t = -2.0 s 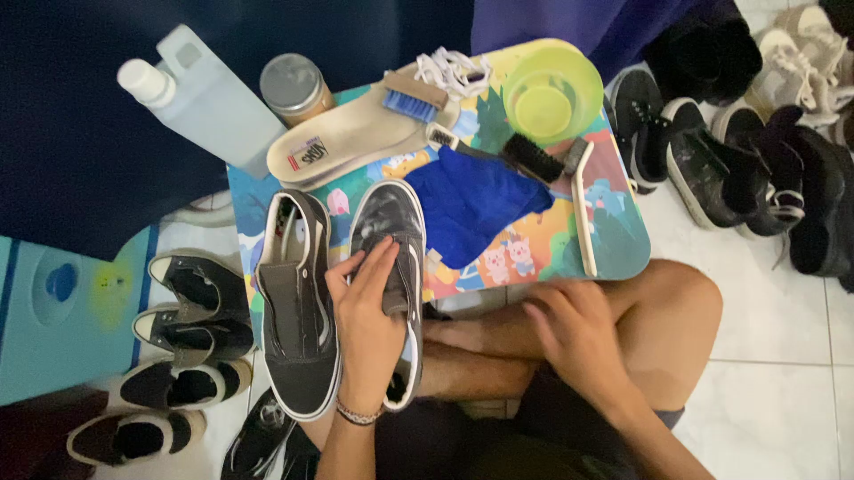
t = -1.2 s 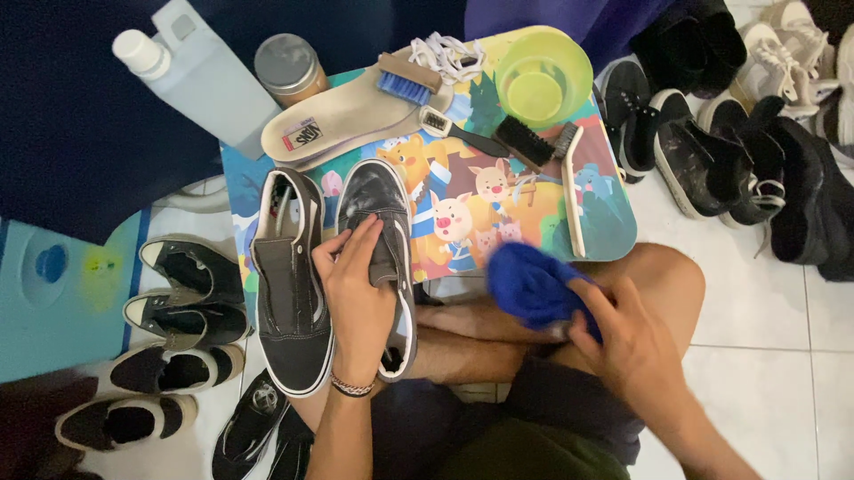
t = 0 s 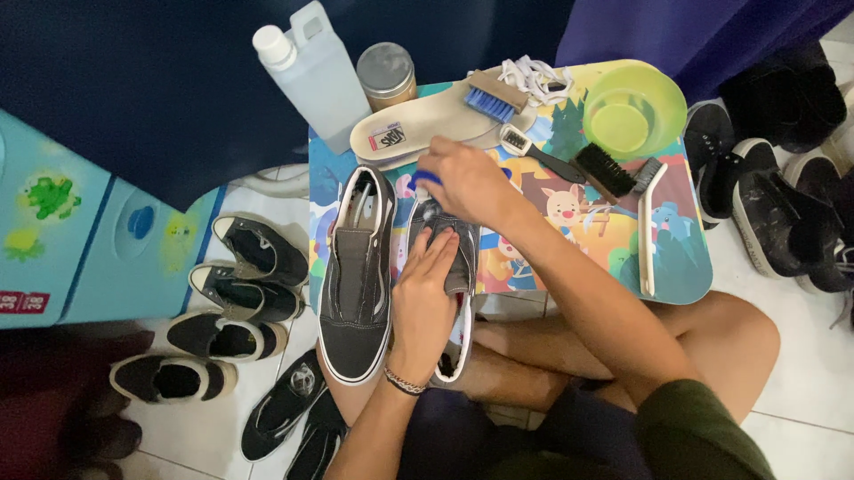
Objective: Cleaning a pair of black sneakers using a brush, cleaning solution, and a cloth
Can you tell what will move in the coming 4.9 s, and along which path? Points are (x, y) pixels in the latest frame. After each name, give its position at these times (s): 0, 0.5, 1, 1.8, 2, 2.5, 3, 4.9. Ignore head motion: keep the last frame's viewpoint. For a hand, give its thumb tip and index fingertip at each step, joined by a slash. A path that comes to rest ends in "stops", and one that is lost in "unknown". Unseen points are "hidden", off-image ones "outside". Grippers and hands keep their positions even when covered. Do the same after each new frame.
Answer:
blue cloth: (426, 179) (429, 217) (460, 174) (529, 204) (461, 181) (503, 177) (516, 199) hidden
left hand: (441, 284)/(456, 238) (445, 293)/(461, 239) (447, 292)/(462, 239) (447, 291)/(466, 237) (447, 295)/(465, 239) (444, 288)/(467, 236) (421, 266)/(432, 229) (410, 291)/(425, 246)
right hand: (422, 183)/(420, 176) (426, 222)/(417, 221) (440, 219)/(433, 219) (510, 193)/(502, 186) (464, 211)/(451, 209) (493, 219)/(476, 191) (610, 242)/(626, 224) unknown

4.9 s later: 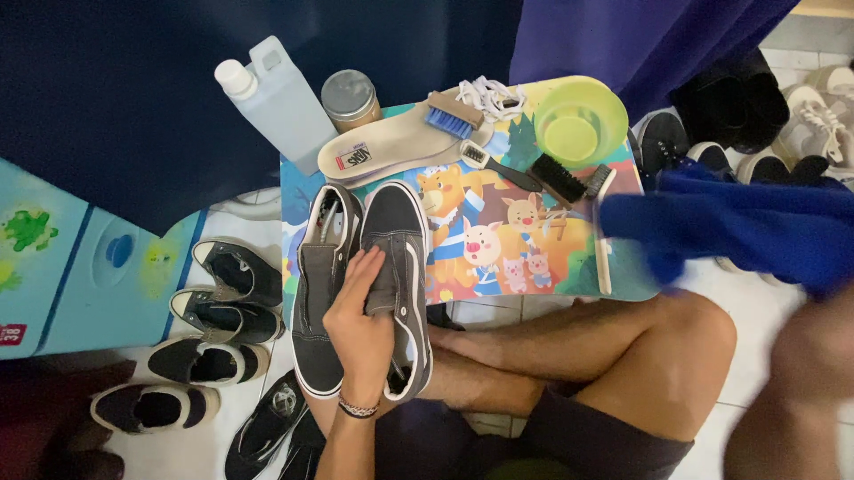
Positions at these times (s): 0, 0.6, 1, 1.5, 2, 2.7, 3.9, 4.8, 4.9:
black sneaker with white stripe: (398, 285) (388, 280) (350, 287) (344, 289) (384, 273) (400, 263) (395, 250) (393, 255) (390, 255)
blue cloth: hidden (496, 224) (473, 235) (439, 328) (473, 342) (493, 256) stops
wooden brush with blue bristles: (454, 115) (454, 115) (454, 115) (454, 115) (454, 115) (441, 104) (394, 148) (373, 159) (404, 208)
left hand: (373, 299)/(383, 254) (357, 293)/(367, 255) (323, 305)/(323, 275) (316, 305)/(318, 281) (359, 283)/(372, 253) (391, 286)/(401, 225) (402, 269)/(397, 220) (397, 272)/(389, 224) (388, 265)/(374, 219)

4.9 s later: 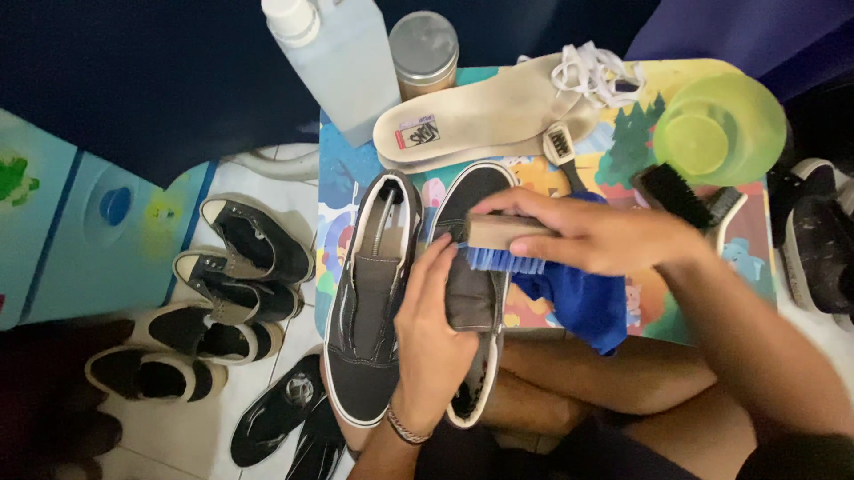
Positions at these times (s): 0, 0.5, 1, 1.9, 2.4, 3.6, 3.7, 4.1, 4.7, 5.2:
black sneaker with white stripe: (470, 291) (494, 293) (546, 298) (544, 238) (534, 248) (535, 263) (538, 262) (553, 264) (561, 258) (533, 251)
wooden brush with blue bristles: (508, 243) outside hidden (786, 348) (658, 347) (680, 298) (695, 269) (606, 391) (724, 381) (717, 317)
left hand: (463, 300)/(456, 243) (451, 279)/(460, 225) (509, 244)/(520, 181) (497, 190)/(539, 139) (494, 201)/(536, 150) (561, 295)/(512, 291) (552, 285)/(514, 284) (530, 268)/(517, 281) (539, 265)/(523, 281) (504, 249)/(493, 264)
right hand: (514, 232)/(479, 195) (570, 376)/(553, 321) (621, 313)/(661, 301) (588, 259)/(607, 250) (639, 189)/(681, 124) (588, 260)/(612, 217) (598, 235)/(626, 199) (535, 309)/(551, 293) (582, 316)/(593, 303) (583, 267)/(604, 252)

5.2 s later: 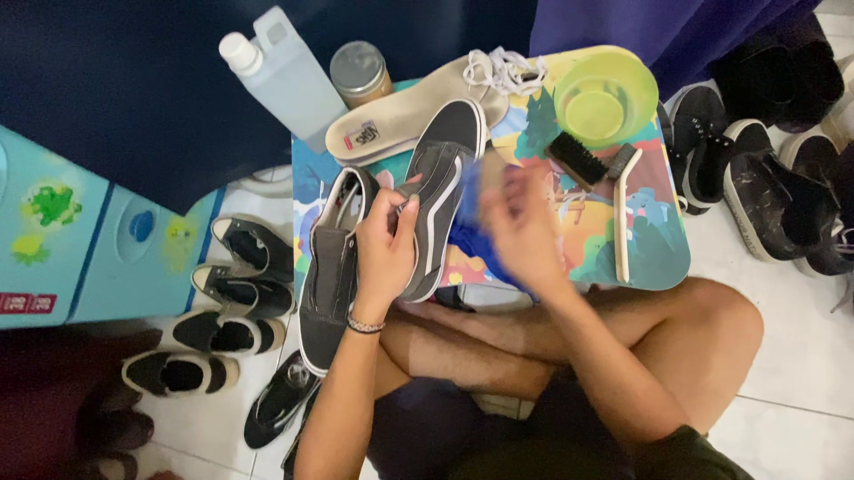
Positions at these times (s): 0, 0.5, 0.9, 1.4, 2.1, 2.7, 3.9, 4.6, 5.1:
black sneaker with white stripe: (434, 200) (433, 203) (437, 206) (437, 205) (433, 205) (440, 201) (450, 200) (507, 202) (508, 188)
wooden brush with blue bristles: (483, 189) (449, 285) (450, 303) (483, 201) (424, 388) (434, 319) (538, 341) (597, 233) (563, 241)
left hand: (410, 200)/(405, 214) (411, 200)/(406, 211) (414, 200)/(409, 212) (420, 204)/(411, 219) (419, 202)/(408, 217) (424, 200)/(418, 214) (466, 306)/(441, 285) (563, 166)/(535, 198) (569, 150)/(540, 188)
right hand: (483, 212)/(498, 199) (461, 281)/(461, 247) (462, 298)/(469, 260) (479, 222)/(489, 206) (433, 391)/(424, 343) (427, 337)/(446, 311) (552, 336)/(528, 305) (549, 253)/(652, 173) (516, 268)/(616, 195)

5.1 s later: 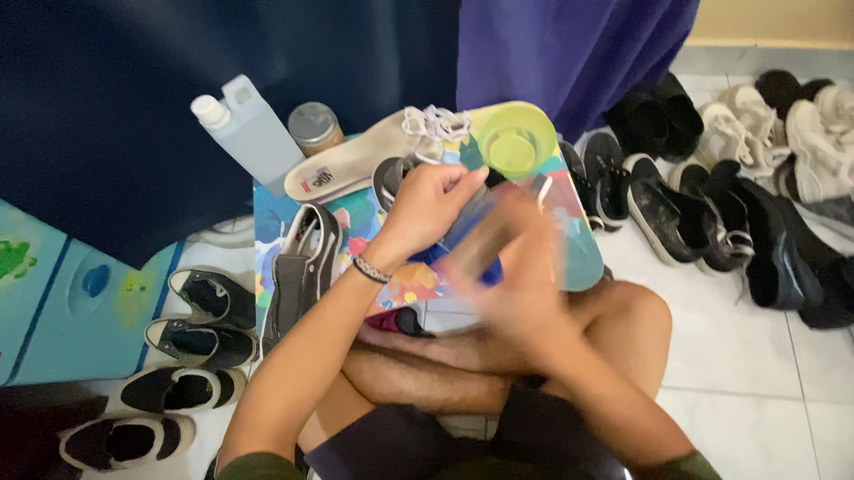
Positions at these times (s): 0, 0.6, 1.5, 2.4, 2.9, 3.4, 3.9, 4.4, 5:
black sneaker with white stripe: (438, 207) (450, 215) (440, 184) (388, 221) (375, 225) (375, 234) (377, 222) (393, 208) (382, 185)
wooden brush with blue bristles: (478, 237) (430, 307) (533, 259) (428, 155) (442, 305) (480, 234) (449, 184) (437, 180) (402, 313)
left hand: (479, 174)/(463, 206) (472, 171)/(451, 204) (431, 127)/(434, 159) (393, 142)/(385, 156) (388, 157)/(388, 163) (392, 182)/(385, 173) (375, 162)/(372, 184) (386, 130)/(390, 133) (375, 111)/(374, 114)
right hand: (447, 266)/(508, 197) (417, 311)/(454, 251) (552, 284)/(555, 222) (405, 221)/(429, 125) (438, 361)/(442, 259) (461, 307)/(503, 173) (414, 244)/(469, 138) (401, 250)/(437, 164) (407, 307)/(399, 265)

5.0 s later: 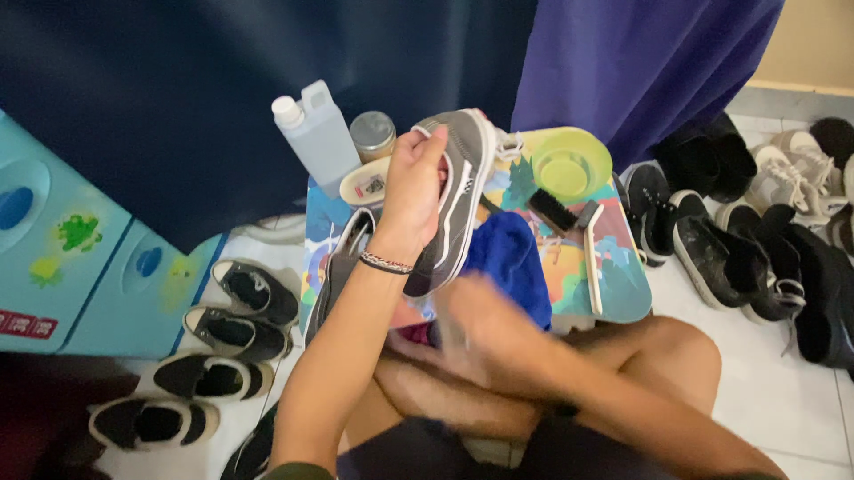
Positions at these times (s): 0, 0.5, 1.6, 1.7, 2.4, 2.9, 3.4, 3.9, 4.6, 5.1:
black sneaker with white stripe: (446, 200) (446, 233) (443, 239) (441, 240) (435, 236) (430, 240) (440, 238) (449, 236) stops
wooden brush with blue bristles: (451, 327) (502, 293) (452, 326) (463, 312) (464, 245) (467, 244) (416, 291) (520, 272) (423, 387) (405, 446)
left hand: (450, 129)/(446, 132) (489, 171)/(481, 172) (462, 208)/(451, 210) (461, 208)/(450, 210) (464, 208)/(453, 210) (464, 210)/(456, 206) (471, 211)/(460, 207) (431, 200)/(430, 185) (438, 195)/(431, 184) (452, 200)/(431, 182)
right hand: (455, 322)/(453, 279) (518, 291)/(498, 270) (461, 341)/(451, 275) (477, 335)/(462, 280) (446, 286)/(475, 234) (430, 281)/(476, 227) (406, 341)/(423, 283) (497, 295)/(544, 242) (427, 432)/(419, 342) (414, 471)/(414, 400)

